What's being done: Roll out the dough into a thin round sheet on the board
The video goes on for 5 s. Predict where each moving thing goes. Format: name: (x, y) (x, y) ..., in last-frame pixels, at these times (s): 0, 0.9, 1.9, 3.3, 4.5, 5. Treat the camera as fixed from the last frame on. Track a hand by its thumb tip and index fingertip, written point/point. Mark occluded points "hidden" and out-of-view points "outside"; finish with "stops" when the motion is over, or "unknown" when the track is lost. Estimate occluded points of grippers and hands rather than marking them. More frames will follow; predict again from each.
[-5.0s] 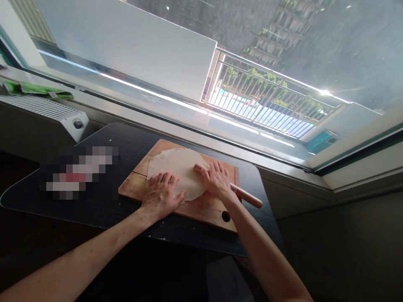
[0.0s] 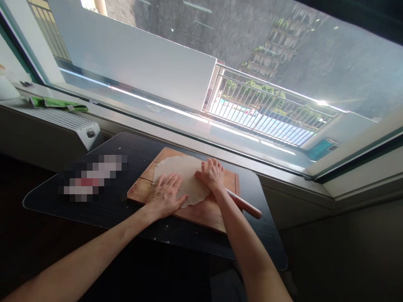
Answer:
wooden rolling pin: (227, 194) (228, 196) (217, 174) (230, 195) (227, 199) (227, 192)
left hand: (186, 194)/(184, 179) (186, 195)/(184, 180) (163, 175)/(162, 177) (185, 191)/(185, 189) stops
right hand: (205, 162)/(207, 160) (199, 169)/(203, 160) (209, 173)/(209, 169) (213, 168)/(215, 167) (202, 179)/(208, 172) (204, 176)/(208, 170)

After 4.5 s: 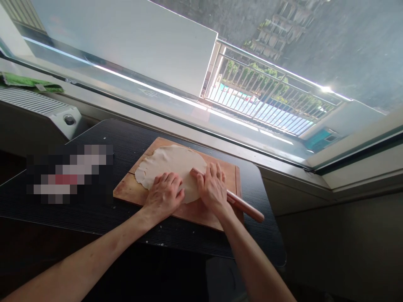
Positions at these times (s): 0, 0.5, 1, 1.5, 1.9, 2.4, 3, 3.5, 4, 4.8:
flat round dough sheet: (171, 172) (171, 172) (171, 172) (171, 172) (171, 172) (172, 173) (171, 174) (181, 185) stops
wooden rolling pin: (227, 195) (227, 187) (226, 183) (226, 174) (228, 165) (228, 162) (227, 169) (226, 175) (229, 185) (225, 197)
left hand: (181, 188)/(181, 185) (181, 188)/(182, 185) (180, 188)/(182, 185) (181, 187)/(182, 185) (183, 188)/(186, 184) (195, 192)/(196, 194) (182, 196)/(184, 200) (179, 201)/(179, 203) (182, 198)/(183, 184) (182, 198)/(183, 184)
right hand: (200, 174)/(206, 165) (202, 170)/(206, 163) (202, 167)/(206, 160) (206, 157)/(207, 156) (206, 144)/(209, 145) (215, 161)/(215, 156) unknown

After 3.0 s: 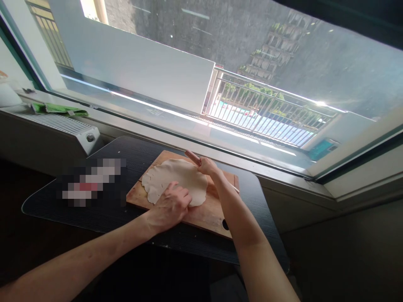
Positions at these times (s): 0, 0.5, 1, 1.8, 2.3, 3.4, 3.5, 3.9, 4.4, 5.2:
flat round dough sheet: (175, 182) (184, 191) stops
wooden rolling pin: (226, 177) (225, 183) (228, 193) (225, 204) (223, 203) (222, 200) (223, 195) (223, 199) (224, 199) (221, 178)
left hand: (185, 202)/(187, 205) (182, 205)/(182, 208) (185, 204)/(186, 191) (185, 204)/(186, 191) (212, 180)/(212, 170) (212, 184)/(213, 173) (214, 178)/(213, 168) (214, 184)/(215, 172) (212, 178)/(214, 168) (207, 154)/(206, 153)

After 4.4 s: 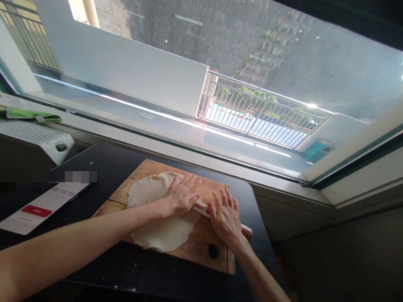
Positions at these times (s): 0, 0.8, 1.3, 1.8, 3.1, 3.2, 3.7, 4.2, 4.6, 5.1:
flat round dough sheet: (163, 211) (163, 211) (164, 210) (175, 196) (158, 201) stops
wooden rolling pin: (212, 214) (210, 188) (217, 194) (214, 184) (217, 199) (218, 201) (206, 211) (202, 206) (202, 208) (203, 204)
left hand: (199, 189)/(202, 177) (194, 162)/(194, 160) (179, 174)/(175, 174) (184, 216)/(187, 207) (161, 212)/(166, 209) (177, 221)/(186, 212) (178, 188)/(180, 187) (191, 180)/(191, 170) (191, 190)/(193, 176) (191, 185)/(191, 173)
right hand: (211, 197)/(214, 188) (219, 172)/(218, 172) (211, 195)/(209, 190) (207, 189)/(207, 185) unknown

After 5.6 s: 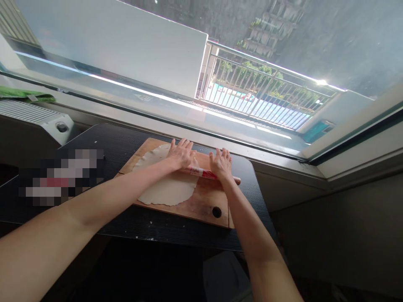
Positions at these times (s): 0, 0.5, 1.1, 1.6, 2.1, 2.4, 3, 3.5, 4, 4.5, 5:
wooden rolling pin: (207, 174) (207, 172) (208, 174) (209, 169) (208, 163) (208, 173) (208, 170) (208, 171) (206, 160) (206, 152) hidden
left hand: (194, 154)/(194, 146) (196, 152)/(195, 143) (196, 158)/(196, 148) (198, 155)/(199, 148) (199, 150)/(198, 145) (197, 161)/(199, 154) (197, 158)/(198, 150) (197, 159)/(198, 152) (187, 139)/(188, 139) (144, 161)/(137, 163) (149, 151)/(150, 152)
right hand: (211, 154)/(216, 150) (210, 153)/(217, 148) (209, 157)/(213, 151) (213, 149)/(216, 146) (208, 151)/(211, 149) (205, 164)/(208, 158) (203, 163)/(207, 156) (203, 164)/(207, 157) (209, 149)/(208, 147) (199, 156)/(200, 151) unknown

